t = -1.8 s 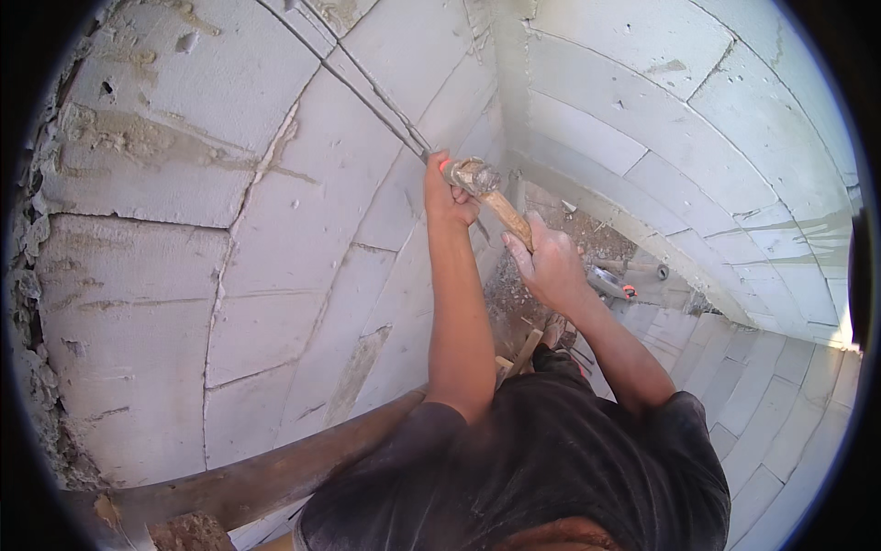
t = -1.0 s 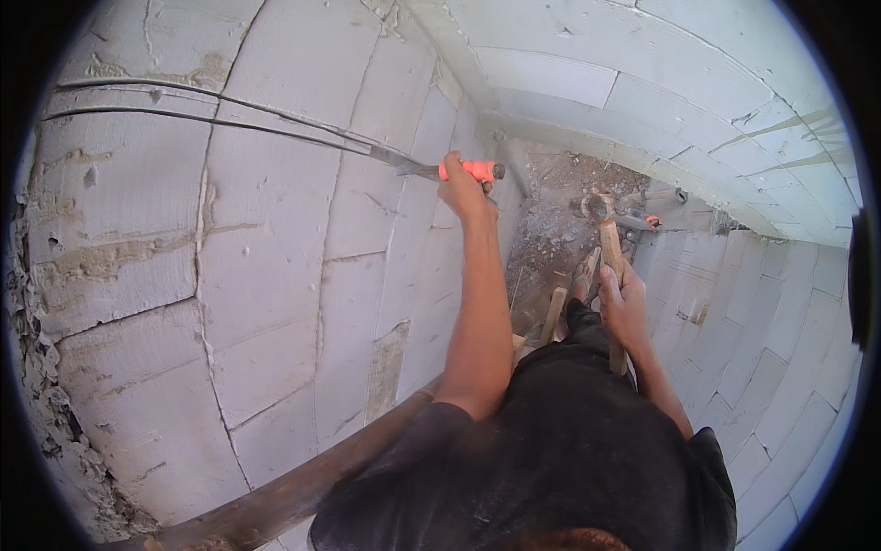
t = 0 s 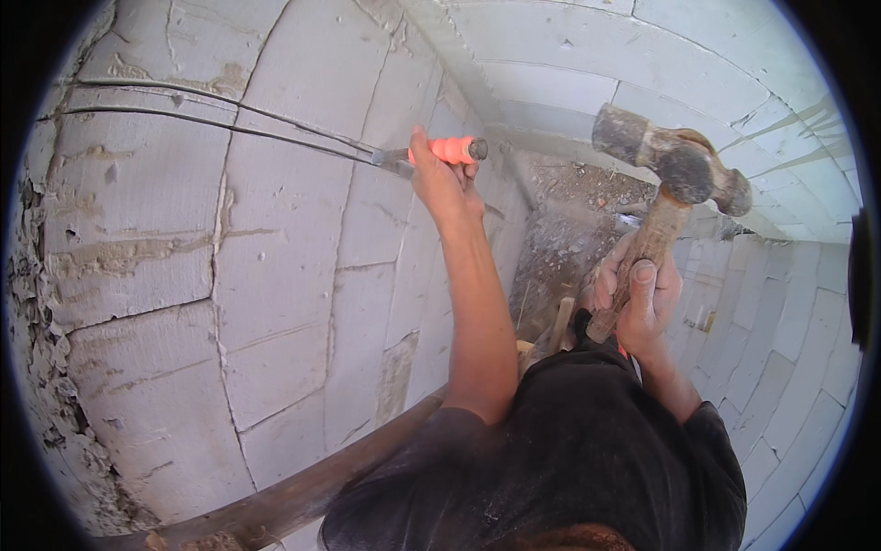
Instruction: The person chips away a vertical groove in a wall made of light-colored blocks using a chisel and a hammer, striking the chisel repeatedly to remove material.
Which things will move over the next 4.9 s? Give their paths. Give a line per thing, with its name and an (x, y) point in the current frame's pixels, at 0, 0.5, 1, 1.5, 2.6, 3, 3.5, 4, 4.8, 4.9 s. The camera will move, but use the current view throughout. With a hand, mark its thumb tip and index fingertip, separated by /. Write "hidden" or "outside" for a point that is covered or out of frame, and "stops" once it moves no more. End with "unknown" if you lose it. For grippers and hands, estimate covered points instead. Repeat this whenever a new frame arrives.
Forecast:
orange-handled chisel: (443, 150) (433, 149) (425, 145) (411, 146) (425, 147) (414, 148) (398, 139) (390, 143) (500, 197) (514, 225)
wooden-handled ball-peen hammer: (665, 218) (649, 196) (666, 233) (510, 171) (598, 195) (588, 197) (553, 172) (507, 120) (588, 191) (608, 218)
left hand: (412, 130)/(436, 146) (403, 131)/(429, 147) (397, 130)/(420, 149) (386, 135)/(408, 152) (402, 132)/(425, 147) (396, 140)/(414, 150) (381, 128)/(401, 140) (370, 130)/(393, 135) (484, 176)/(492, 183) (501, 194)/(508, 202)
right hand: (632, 251)/(611, 235) (599, 242)/(582, 232) (578, 243)/(560, 216) (524, 210)/(539, 194) (592, 228)/(587, 239) (584, 230)/(575, 229) (554, 207)/(557, 221) (492, 177)/(507, 154) (581, 221)/(583, 217) (605, 236)/(606, 240)

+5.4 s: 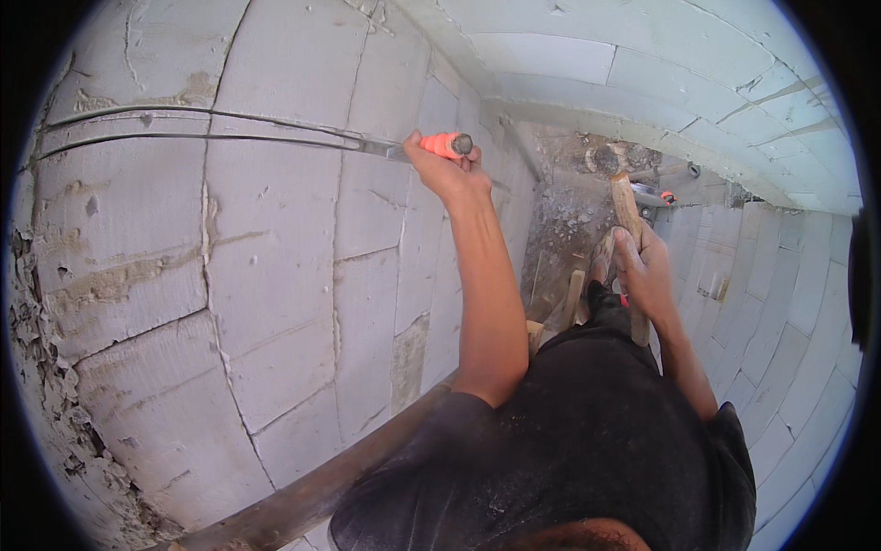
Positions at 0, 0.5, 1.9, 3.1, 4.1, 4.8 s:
orange-handled chisel: (436, 145) (439, 124) (456, 172) (411, 144) (355, 89) (438, 152)
wooden-handled ball-peen hammer: (625, 207) (606, 202) (602, 173) (514, 151) (600, 116) (643, 207)
left hand: (412, 137)/(436, 138) (411, 113)/(444, 123) (447, 148)/(453, 162) (387, 131)/(410, 138) (357, 96)/(375, 98) (413, 139)/(441, 147)
right hand: (619, 230)/(616, 234) (599, 231)/(598, 232) (590, 195)/(590, 204) (522, 186)/(531, 180) (587, 162)/(585, 175) (632, 228)/(627, 242)

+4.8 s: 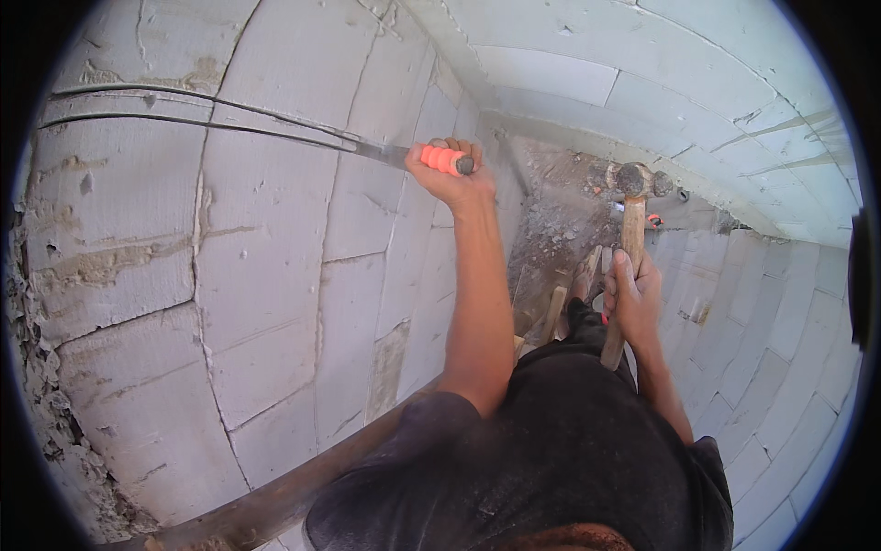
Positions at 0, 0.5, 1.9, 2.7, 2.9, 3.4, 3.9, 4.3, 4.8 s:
orange-handled chisel: (436, 158) (404, 153) (418, 124) (377, 102) (344, 124) (421, 119) (416, 133) (409, 137) (392, 128)
wooden-handled ball-peen hammer: (633, 230) (606, 209) (650, 182) (613, 155) (586, 118) (557, 148) (642, 172) (621, 190) (518, 153)
left hand: (413, 143)/(440, 154) (388, 145)/(416, 158) (382, 117)/(409, 143) (347, 101)/(381, 106) (324, 114)/(356, 122) (392, 114)/(418, 124) (389, 125)/(414, 137) (382, 130)/(405, 142) (365, 123)/(394, 133)
right hand: (620, 250)/(614, 263) (594, 239)/(590, 246) (631, 219)/(620, 226) (568, 205)/(564, 173) (515, 200)/(518, 178) (526, 213)/(527, 183) (626, 213)/(613, 221) (603, 232)/(591, 197) (520, 206)/(534, 192)

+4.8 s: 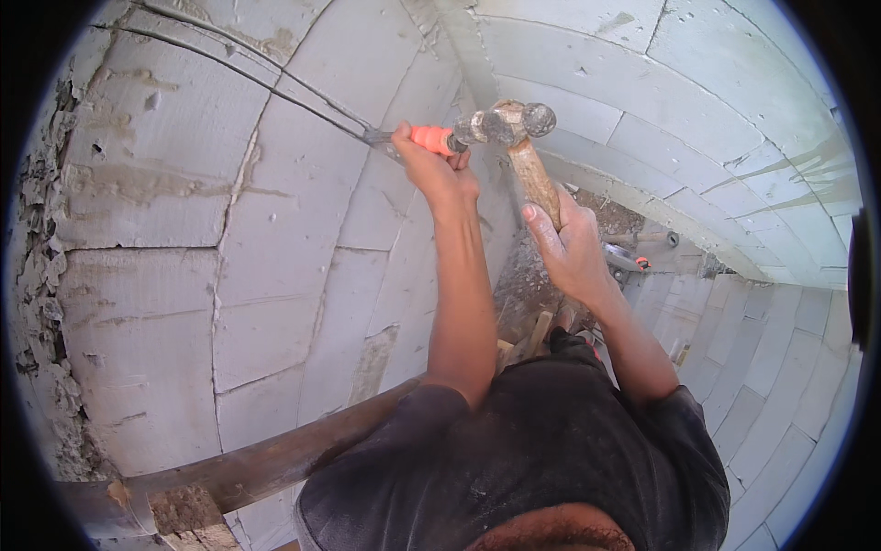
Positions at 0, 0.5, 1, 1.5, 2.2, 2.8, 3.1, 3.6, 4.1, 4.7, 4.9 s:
orange-handled chisel: (424, 138) (402, 118) (394, 118) (478, 144) (427, 143) (396, 136) (401, 137) (420, 128) (456, 147) (386, 122) (402, 112)
wooden-handled ball-peen hammer: (531, 174) (613, 180) (530, 134) (621, 235) (608, 233) (557, 145) (542, 130) (511, 144) (613, 207) (597, 163) (596, 130)
left hand: (401, 130)/(426, 143) (379, 118)/(411, 131) (379, 109)/(408, 120) (453, 132)/(473, 150) (408, 134)/(427, 150) (384, 124)/(409, 139) (387, 124)/(413, 135) (402, 117)/(426, 130) (436, 133)/(452, 153) (372, 116)/(393, 133) (378, 107)/(401, 122)
right hand: (529, 218)/(540, 210) (535, 205)/(544, 194) (524, 178)/(539, 167) (606, 256)/(601, 272) (596, 258)/(590, 266) (517, 190)/(523, 176) (515, 179)/(523, 163) (514, 179)/(535, 162) (599, 234)/(596, 249) (580, 212)/(578, 219) (532, 177)/(534, 172)

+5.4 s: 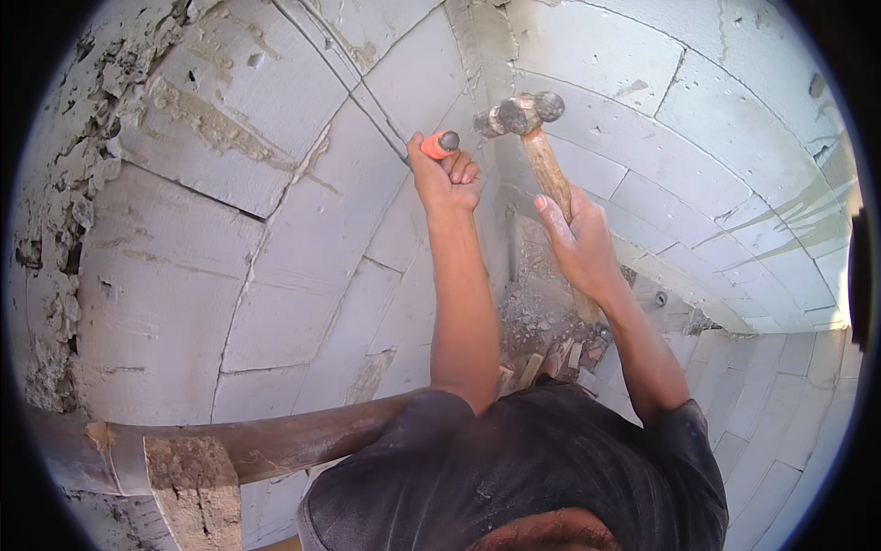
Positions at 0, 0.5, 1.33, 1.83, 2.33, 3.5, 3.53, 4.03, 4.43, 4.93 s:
orange-handled chisel: (432, 146) (474, 196) (485, 159) (475, 140) (480, 127) (474, 132) (473, 135) (459, 121) (462, 118) (440, 130)
wooden-handled ball-peen hammer: (544, 165) (599, 207) (642, 243) (752, 261) (609, 177) (668, 210) (665, 214) (724, 244) (668, 204) (572, 170)
left hand: (421, 135)/(441, 155) (480, 185)/(486, 194) (467, 134)/(491, 155) (456, 117)/(484, 140) (461, 106)/(488, 131) (458, 108)/(471, 127) (457, 109)/(469, 129) (445, 101)/(464, 115) (442, 102)/(461, 119) (434, 114)/(450, 136)
right hand: (543, 201)/(551, 189) (580, 234)/(579, 237) (625, 267)/(618, 278) (740, 276)/(698, 239) (601, 209)/(593, 208) (652, 236)/(636, 253) (650, 238)/(635, 254) (667, 249)/(635, 220) (604, 209)/(588, 198) (565, 204)/(569, 206)

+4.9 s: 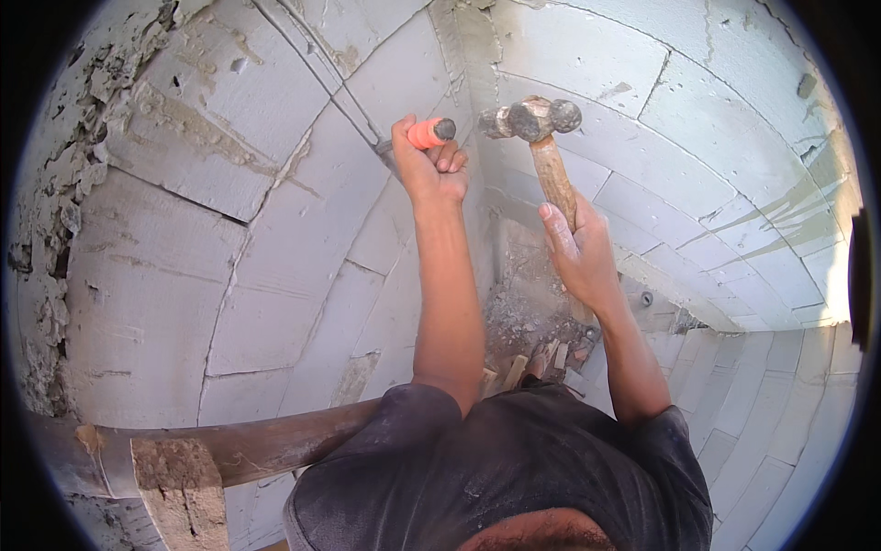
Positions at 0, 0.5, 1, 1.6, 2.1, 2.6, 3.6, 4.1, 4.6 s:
orange-handled chisel: (420, 135) (452, 171) (436, 194) (464, 156) (455, 149) (450, 145) (449, 131) (410, 125) (427, 112)
wooden-handled ball-peen hammer: (552, 172) (606, 286) (599, 288) (597, 273) (630, 250) (710, 283) (553, 206) (603, 182) (530, 158)
left hand: (414, 118)/(430, 141) (451, 153)/(455, 166) (449, 184)/(450, 195) (461, 136)/(467, 155) (443, 124)/(447, 143) (423, 121)/(449, 139) (423, 108)/(445, 133) (397, 103)/(422, 119) (407, 95)/(431, 109)
right hand: (545, 207)/(549, 209) (597, 300)/(590, 314) (590, 299)/(586, 315) (587, 291)/(585, 306) (618, 277)/(608, 294) (686, 313)/(643, 272) (568, 249)/(558, 245) (553, 215)/(548, 222) (538, 192)/(540, 199)

